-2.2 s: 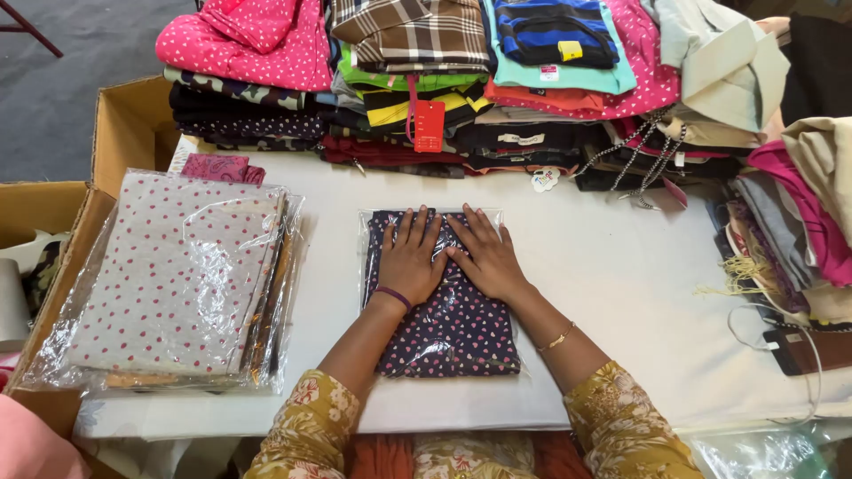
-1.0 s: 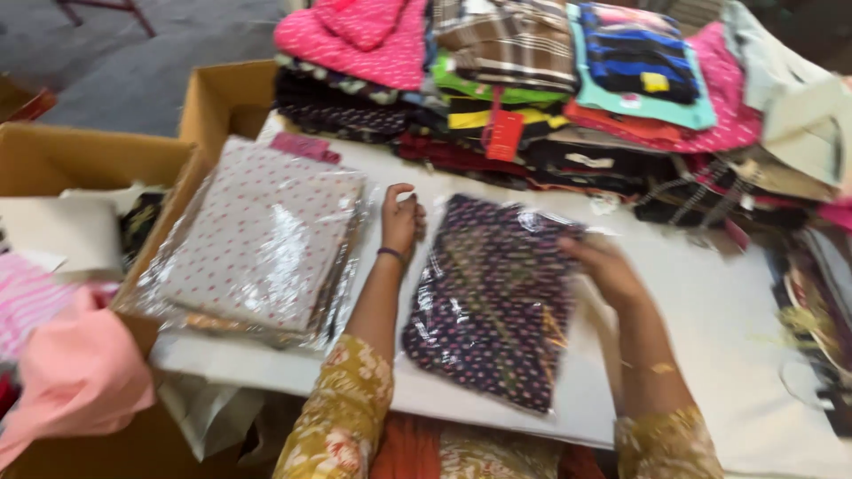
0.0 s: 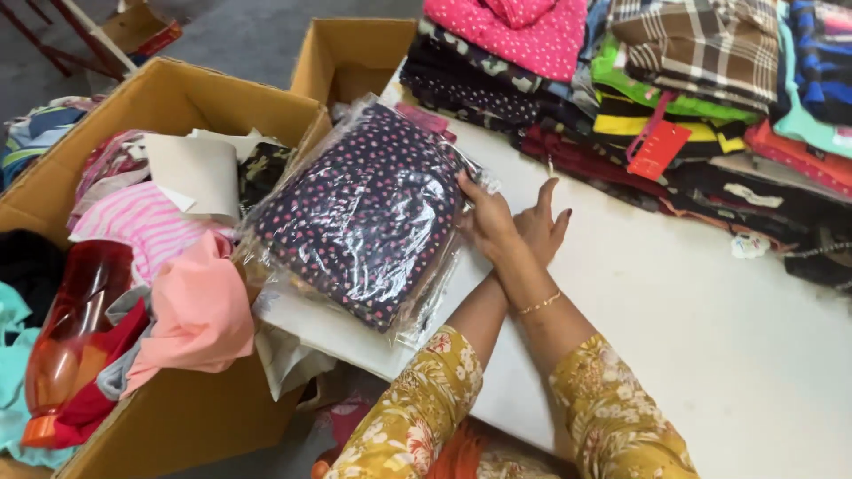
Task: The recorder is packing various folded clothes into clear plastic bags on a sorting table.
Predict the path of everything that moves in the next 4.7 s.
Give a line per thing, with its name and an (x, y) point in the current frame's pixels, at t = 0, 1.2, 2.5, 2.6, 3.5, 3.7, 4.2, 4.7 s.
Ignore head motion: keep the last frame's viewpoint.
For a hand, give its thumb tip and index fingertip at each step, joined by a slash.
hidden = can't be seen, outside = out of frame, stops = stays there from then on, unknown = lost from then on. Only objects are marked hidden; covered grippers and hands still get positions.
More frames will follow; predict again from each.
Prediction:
clear plastic bag: hidden hidden hidden hidden hidden (845, 411) (636, 257) (618, 239)
left hand: (568, 214)/(551, 176) (558, 234)/(560, 215) (565, 235)/(567, 219) (565, 234)/(568, 220) (608, 254)/(607, 235) (627, 284)/(636, 260) (588, 245)/(581, 202) (583, 219)/(564, 223)
right hand: (462, 176)/(456, 178) outside unknown

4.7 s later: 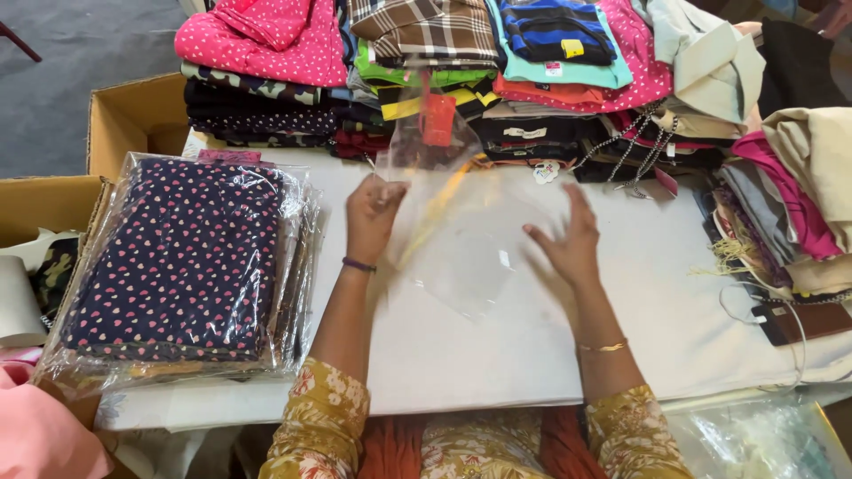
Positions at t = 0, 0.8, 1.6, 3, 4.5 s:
pink polka-dot shorts: (261, 43) (261, 43) (282, 17) (462, 235) (483, 244)
clear plastic bag: (446, 200) (482, 246) (476, 277) stops
left hand: (400, 191)/(387, 200) (472, 318)/(488, 310) (285, 63)/(287, 67) (470, 211)/(462, 188) (515, 310)/(514, 289)
right hand: (524, 231)/(563, 189) (539, 216)/(533, 196) (464, 254)/(462, 216) (514, 191)/(479, 203) (475, 260)/(474, 242)

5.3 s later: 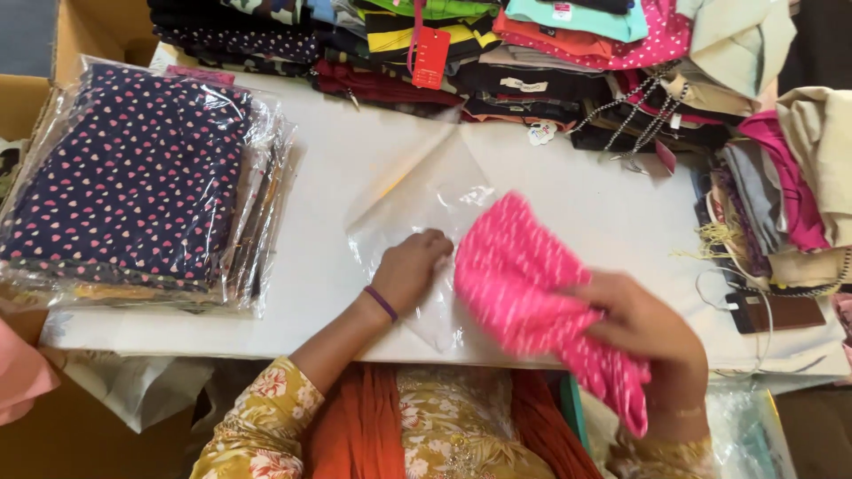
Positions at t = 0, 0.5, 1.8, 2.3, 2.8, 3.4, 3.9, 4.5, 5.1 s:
pink polka-dot shorts: (539, 299) (513, 352) (455, 249) (468, 237) (458, 242) (457, 262) (463, 270) (449, 243) (447, 256)
clear plastic bag: (433, 226) (457, 229) (458, 265) (450, 255) (457, 254) (462, 258) (467, 267) (456, 249) (454, 259)
left hand: (438, 260)/(447, 242) (433, 270)/(445, 249) (555, 310)/(549, 304) (509, 290)/(505, 265) (408, 226)/(392, 182) (392, 212)/(383, 182) (392, 210)/(379, 184) (417, 244)/(389, 185) (397, 218)/(379, 176)
right hand: (587, 317)/(553, 294) (565, 377)/(523, 348) (518, 251)/(510, 231) (502, 262)/(490, 234) (467, 262)/(461, 227) (495, 263)/(482, 227) (439, 264)/(446, 181) (398, 215)/(392, 174) (408, 287)/(385, 244)

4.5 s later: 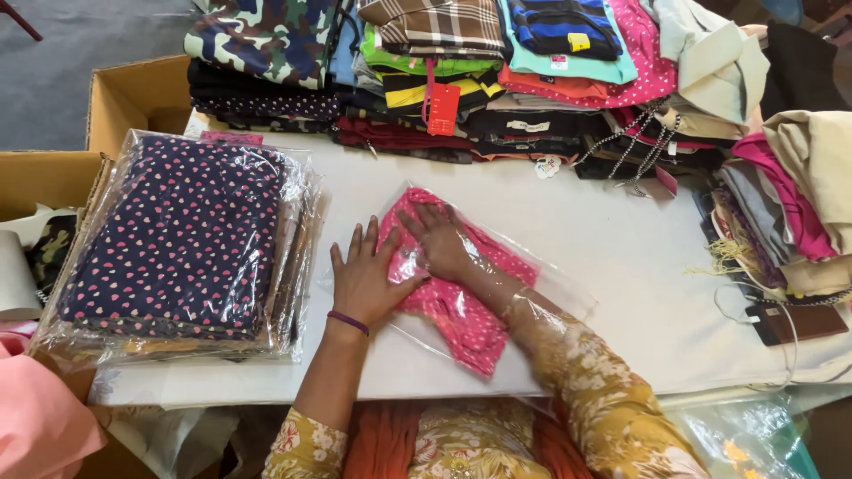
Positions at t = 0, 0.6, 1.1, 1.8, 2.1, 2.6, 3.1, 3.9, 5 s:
pink polka-dot shorts: (455, 277) (455, 290) (456, 290) (437, 272) (445, 290) (413, 244) (425, 246) (429, 229) (417, 232)
clear plastic bag: (463, 282) (463, 292) (465, 294) (447, 282) (456, 298) (429, 263) (435, 264) (439, 251) (420, 238)
left hand: (426, 280)/(396, 225) (405, 256)/(386, 217) (404, 263)/(390, 222) (396, 221)/(375, 201) (395, 228)/(378, 230) (397, 208)/(381, 177) (384, 208)/(352, 204) (413, 342)/(426, 310) (384, 347)/(388, 340)
right hand: (405, 253)/(398, 214) (419, 322)/(394, 282) (404, 324)/(389, 308) (422, 262)/(422, 223) (437, 284)/(430, 251) (455, 304)/(441, 266) (463, 307)/(442, 265) (540, 247)/(533, 231) (524, 276)/(519, 270)

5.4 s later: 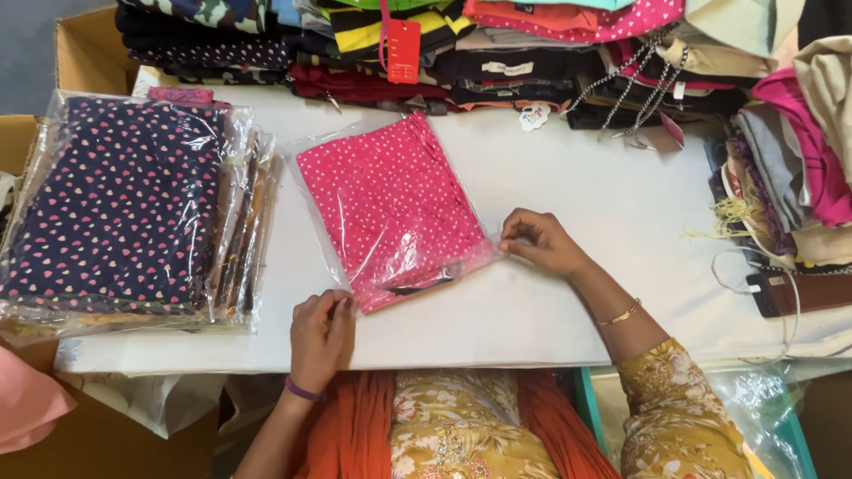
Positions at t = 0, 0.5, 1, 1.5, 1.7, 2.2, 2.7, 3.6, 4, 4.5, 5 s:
pink polka-dot shorts: (393, 209) (387, 209) (380, 212) (426, 201) (417, 173) (387, 222) (185, 144) (111, 197) (121, 189) (138, 200) (138, 200)
clear plastic bag: (393, 209) (387, 209) (380, 210) (426, 201) (417, 173) (388, 225) (185, 144) (112, 197) (122, 189) (140, 200) (140, 200)
left hand: (344, 305)/(348, 297) (327, 290)/(316, 273) (336, 281)/(323, 254) (436, 246)/(433, 224) (376, 200)/(364, 167) (324, 225)/(323, 211) (135, 229)/(120, 210) (86, 281)/outside (93, 281)/outside (149, 213)/(84, 191) (166, 218)/(105, 196)
right hand: (504, 247)/(505, 242) (498, 256)/(495, 242) (485, 264)/(480, 252) (557, 231)/(562, 199) (604, 206)/(601, 178) (489, 230)/(493, 217) (350, 93)/(352, 66) (200, 109)/(189, 76) (177, 256)/(156, 199) (179, 171)/(173, 112) (230, 180)/(213, 122)

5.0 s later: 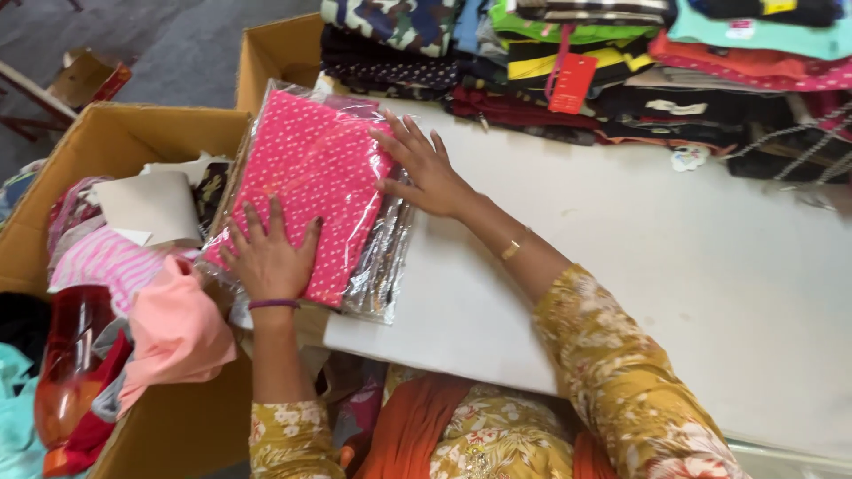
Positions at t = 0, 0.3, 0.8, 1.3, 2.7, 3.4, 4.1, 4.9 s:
clear plastic bag: hidden hidden hidden outside (554, 234) stops
folded camouflage garment: (393, 21) (393, 21) hidden hidden outside outside outside outside
left hand: (318, 220)/(272, 193) (309, 221)/(248, 197) (573, 253)/(579, 215) (558, 222)/(560, 198) (384, 32)/(379, 43) (378, 14)/(371, 26) outside/(379, 0) outside
right hand: (378, 193)/(372, 138) (597, 284)/(594, 251) outside outside (591, 230)/(580, 211) stops

